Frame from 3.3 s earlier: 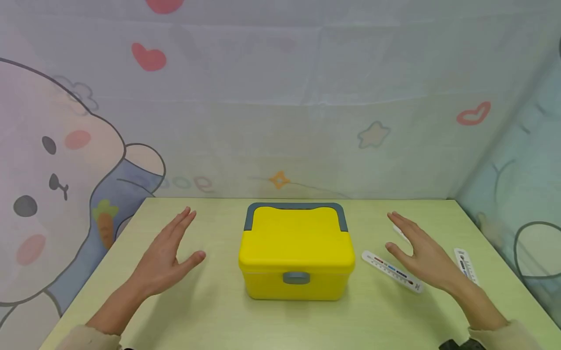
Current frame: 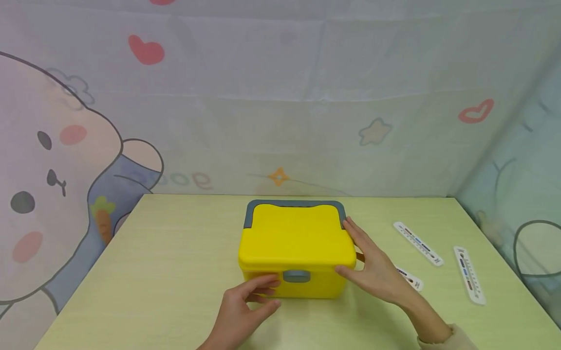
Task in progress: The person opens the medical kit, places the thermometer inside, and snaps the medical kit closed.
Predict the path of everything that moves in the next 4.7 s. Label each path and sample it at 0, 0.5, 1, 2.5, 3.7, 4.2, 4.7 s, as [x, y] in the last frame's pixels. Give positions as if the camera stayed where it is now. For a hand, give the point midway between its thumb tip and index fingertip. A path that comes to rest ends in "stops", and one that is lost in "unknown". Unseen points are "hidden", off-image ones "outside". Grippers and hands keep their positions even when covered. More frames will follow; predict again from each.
left hand: [279, 281] [283, 277] [284, 272] [284, 269] [287, 276] stops

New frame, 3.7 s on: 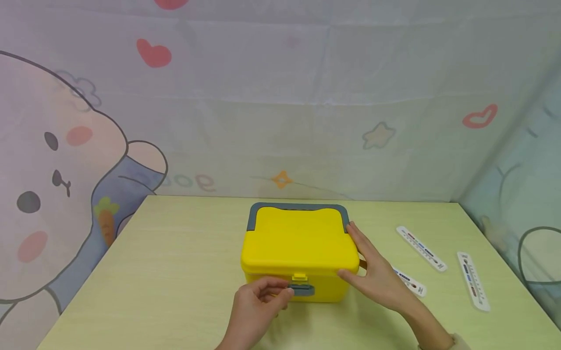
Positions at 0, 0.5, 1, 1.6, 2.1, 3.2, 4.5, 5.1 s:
left hand: [290, 279] [290, 282] [290, 282] [281, 282] [257, 274] [250, 243] [254, 243] [254, 238]

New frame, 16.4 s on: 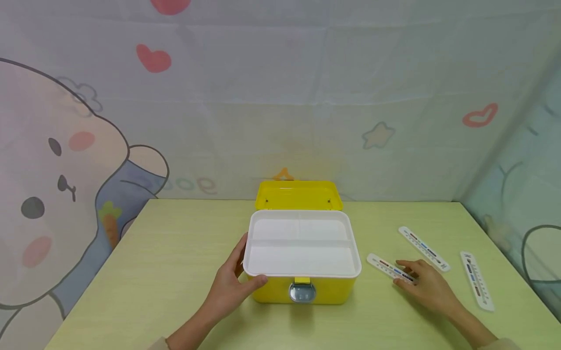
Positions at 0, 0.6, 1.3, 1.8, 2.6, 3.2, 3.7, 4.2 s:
white thermometer: [397, 275] [397, 275] [398, 264] [397, 249] [390, 228] [372, 226] [359, 231] [343, 239]
right hand: [385, 265] [385, 269] [387, 259] [388, 247] [383, 229] [367, 227] [356, 231] [341, 238]

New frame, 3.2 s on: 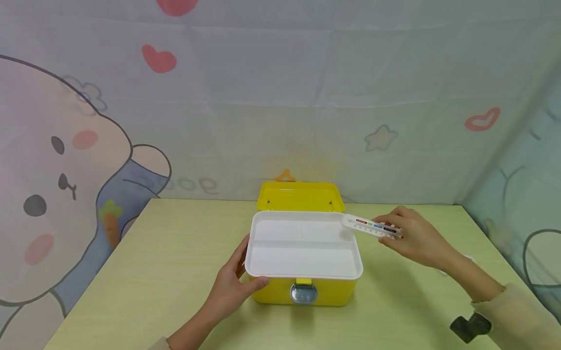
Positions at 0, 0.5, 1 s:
white thermometer: [373, 227] [361, 233] [345, 240]
right hand: [369, 229] [357, 233] [343, 239]

